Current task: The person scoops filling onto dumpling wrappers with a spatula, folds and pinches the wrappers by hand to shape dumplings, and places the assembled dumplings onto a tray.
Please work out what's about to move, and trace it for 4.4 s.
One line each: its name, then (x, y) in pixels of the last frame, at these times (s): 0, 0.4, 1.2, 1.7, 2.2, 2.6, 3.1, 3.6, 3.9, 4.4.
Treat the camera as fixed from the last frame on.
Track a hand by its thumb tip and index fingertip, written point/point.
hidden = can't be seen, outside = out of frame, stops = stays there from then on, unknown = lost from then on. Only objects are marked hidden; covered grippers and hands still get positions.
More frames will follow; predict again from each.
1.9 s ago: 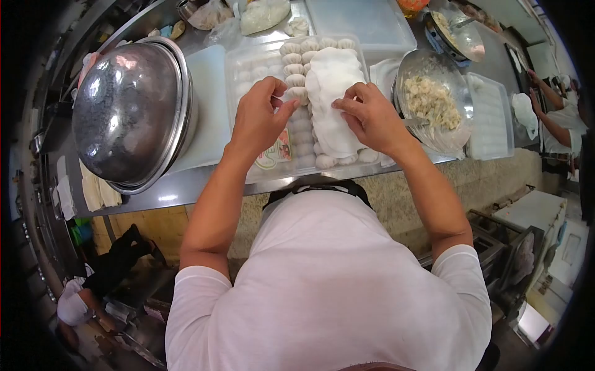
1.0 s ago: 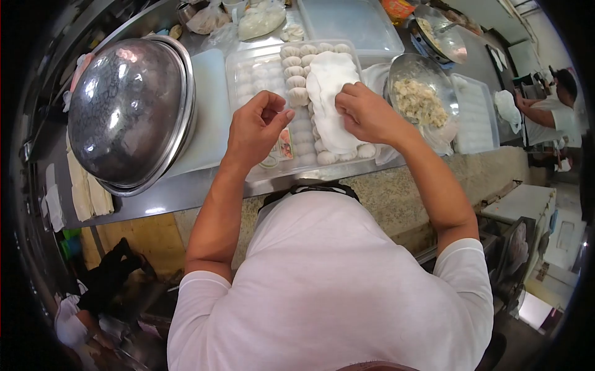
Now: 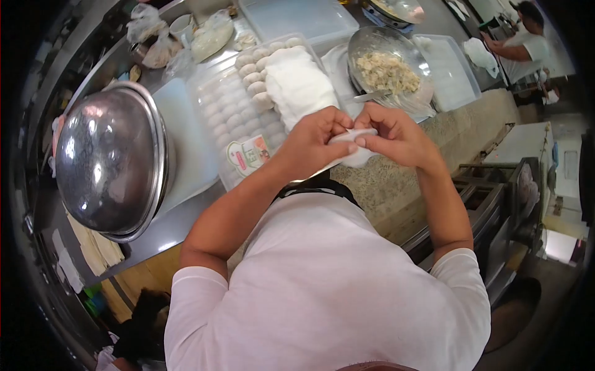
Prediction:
metal spatula: (371, 96) (371, 96) (372, 79) (381, 91) (385, 98) (378, 87) (405, 118) (409, 118) (423, 125) (393, 94)
white dumpling wrapper: (354, 146) (404, 128) (418, 130) (419, 125) (417, 124) (415, 124) (421, 122) stops
left hand: (356, 149)/(357, 126) (405, 124)/(404, 108) (375, 83)/(382, 79) (375, 87)/(382, 84) (377, 90)/(386, 90) (368, 84)/(374, 82) (385, 116)/(399, 111) (387, 116)/(402, 110) (398, 119)/(417, 115) (377, 92)/(387, 88)
right hand: (363, 143)/(360, 133) (411, 101)/(392, 101) (433, 121)/(422, 116) (432, 115)/(421, 112) (431, 114)/(418, 110) (428, 113)/(415, 109) (432, 114)/(418, 107) (437, 120)/(424, 112) (437, 117)/(425, 111) (439, 115)/(424, 109)

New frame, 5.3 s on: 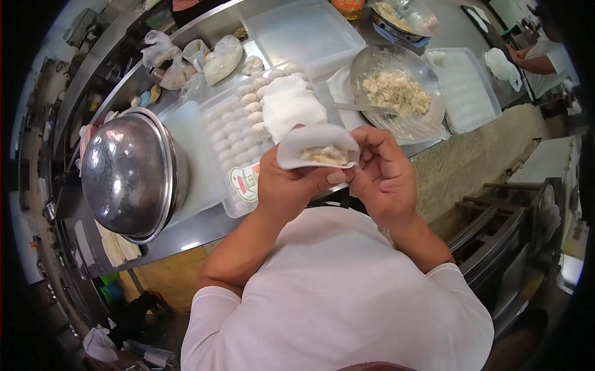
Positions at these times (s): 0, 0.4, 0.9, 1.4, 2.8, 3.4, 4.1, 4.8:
white dumpling wrapper: (318, 149) (248, 180) (220, 217) (260, 229) (303, 223) (285, 211) (269, 184) (251, 152)
left hand: (343, 173)/(335, 136) (268, 200)/(256, 170) (239, 225)/(222, 199) (287, 245)/(268, 214) (313, 240)/(295, 214) (289, 223)/(278, 210) (272, 196)/(268, 167) (254, 158)/(249, 144)
right hand: (347, 173)/(347, 136) (281, 193)/(284, 155) (237, 215)/(230, 206) (293, 229)/(277, 223) (314, 228)/(312, 216) (292, 220)/(288, 207) (274, 179)/(286, 180) (265, 148)/(267, 132)

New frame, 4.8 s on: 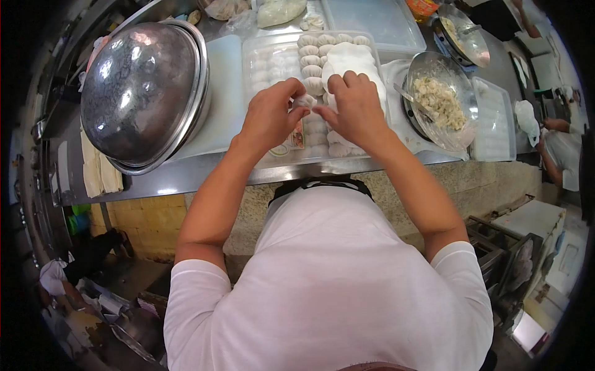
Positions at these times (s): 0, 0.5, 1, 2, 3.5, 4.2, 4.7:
metal spatula: (414, 102) (414, 102) (414, 102) (414, 102) (435, 115) (449, 113) (445, 116)
white dumpling wrapper: (304, 102) (320, 97) (317, 97) stops
white dumpling wrapper: hidden hidden hidden (360, 99) (444, 157) (453, 167) (459, 163)
left hand: (305, 110)/(304, 93) (314, 100)/(320, 87) (317, 99)/(311, 77) (299, 103)/(291, 91) (409, 106)/(418, 100) (434, 109)/(440, 107) (432, 111)/(436, 110)
right hand: (321, 103)/(331, 88) (340, 97)/(347, 91) (367, 94)/(361, 83) (368, 95)/(371, 89) (460, 154)/(447, 145) (469, 166)/(459, 157) (474, 160)/(464, 151)

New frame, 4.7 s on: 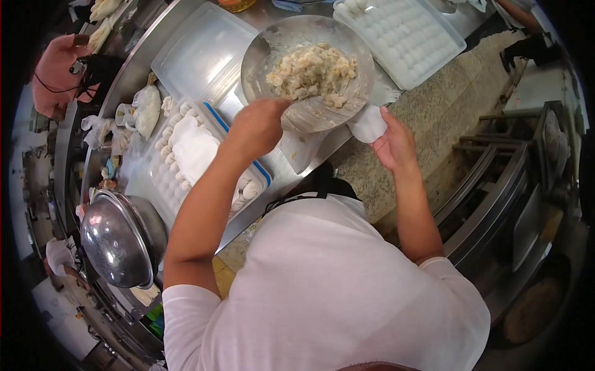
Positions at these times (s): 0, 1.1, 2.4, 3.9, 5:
metal spatula: (296, 100) (330, 124) hidden (252, 120) (252, 120)
white dumpling wrapper: (368, 123) (364, 126) (316, 118) (146, 272) (170, 274)
left hand: (276, 112)/(288, 100) (293, 145)/(308, 130) (288, 107)/(303, 108) (156, 282)/(141, 263) (194, 283)/(170, 269)
right hand: (385, 106)/(368, 103) (384, 109)/(363, 107) (333, 99)/(313, 98) (159, 274)/(150, 269) (179, 275)/(168, 271)

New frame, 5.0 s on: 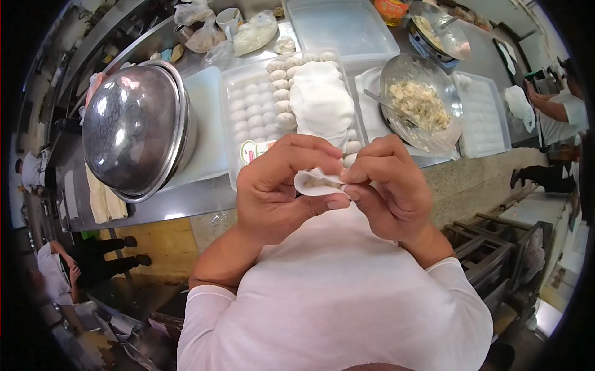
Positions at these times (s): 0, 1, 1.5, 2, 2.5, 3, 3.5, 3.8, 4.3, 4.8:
white dumpling wrapper: (321, 183) (328, 175) (322, 160) (338, 163) (311, 135) (269, 147) (264, 140) (287, 133) (291, 129) (287, 132)
left hand: (344, 208)/(341, 174) (332, 192)/(329, 162) (334, 172)/(326, 146) (331, 130)/(357, 141) (314, 148)/(311, 116) (276, 155)/(268, 129) (266, 145)/(261, 129) (285, 139)/(287, 124) (291, 137)/(291, 118) (282, 134)/(271, 122)
right hand: (343, 188)/(350, 174) (339, 182)/(347, 165) (338, 173)/(346, 159) (350, 175)/(355, 161) (320, 123)/(328, 134) (280, 133)/(287, 144) (293, 128)/(286, 90) (307, 118)/(303, 86) (338, 96)/(337, 84) (319, 103)/(307, 100)

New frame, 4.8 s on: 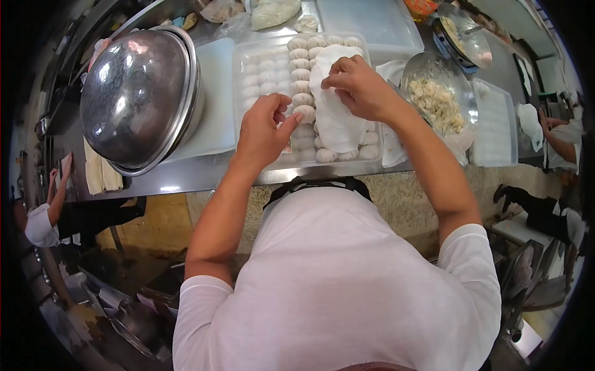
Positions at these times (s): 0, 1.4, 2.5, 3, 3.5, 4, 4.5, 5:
white dumpling wrapper: hidden (352, 93) (360, 116) (352, 107) (352, 107) (352, 101) (337, 116) (357, 127)
left hand: (299, 116)/(288, 102) (297, 105)/(291, 99) (333, 104)/(339, 98) (340, 103)/(348, 97) (323, 108)/(329, 99) (327, 94)/(336, 92) (320, 104)/(331, 90) (336, 106)/(339, 93)
right hand: (341, 88)/(329, 83) (349, 84)/(355, 78) (377, 104)/(372, 89) (352, 108)/(349, 90) (378, 95)/(370, 81) (365, 110)/(357, 90) (370, 102)/(354, 92) (360, 121)/(352, 99)

